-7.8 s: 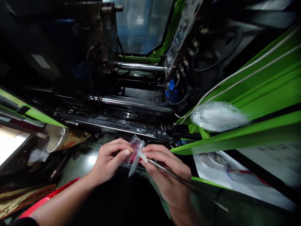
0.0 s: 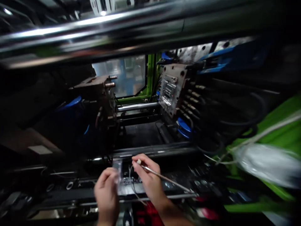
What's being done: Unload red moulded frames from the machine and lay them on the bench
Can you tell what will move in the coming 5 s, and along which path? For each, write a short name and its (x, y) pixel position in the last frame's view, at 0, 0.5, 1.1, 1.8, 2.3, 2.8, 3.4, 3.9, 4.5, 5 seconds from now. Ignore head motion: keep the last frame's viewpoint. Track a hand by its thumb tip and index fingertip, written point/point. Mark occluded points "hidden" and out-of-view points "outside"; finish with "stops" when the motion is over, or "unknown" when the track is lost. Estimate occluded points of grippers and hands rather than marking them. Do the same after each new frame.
thin metal rod with white tip: (166, 180) outside outside outside outside outside outside outside outside outside
clear plastic moulded part: (117, 171) (145, 181) (147, 181) (155, 178) (150, 178) (154, 188) (159, 183) (162, 187) (162, 195) (161, 205)
thin clear plastic runner: (134, 187) hidden hidden hidden outside (170, 224) outside (161, 225) outside hidden
left hand: (121, 174)/(123, 180) (142, 193)/(141, 178) (144, 199)/(142, 176) (142, 186)/(148, 168) (146, 205)/(137, 171) (162, 224)/(156, 192) (147, 178)/(145, 178) (151, 188)/(148, 190) (155, 205)/(153, 202) (158, 197)/(156, 203)
right hand: (133, 163)/(131, 159) (157, 208)/(158, 209) (161, 222)/(168, 222) outside/(164, 218) (178, 197)/(189, 196) (177, 199)/(185, 195) (184, 202)/(195, 197) (167, 202)/(170, 202) (168, 205)/(169, 202) (170, 219)/(165, 217)

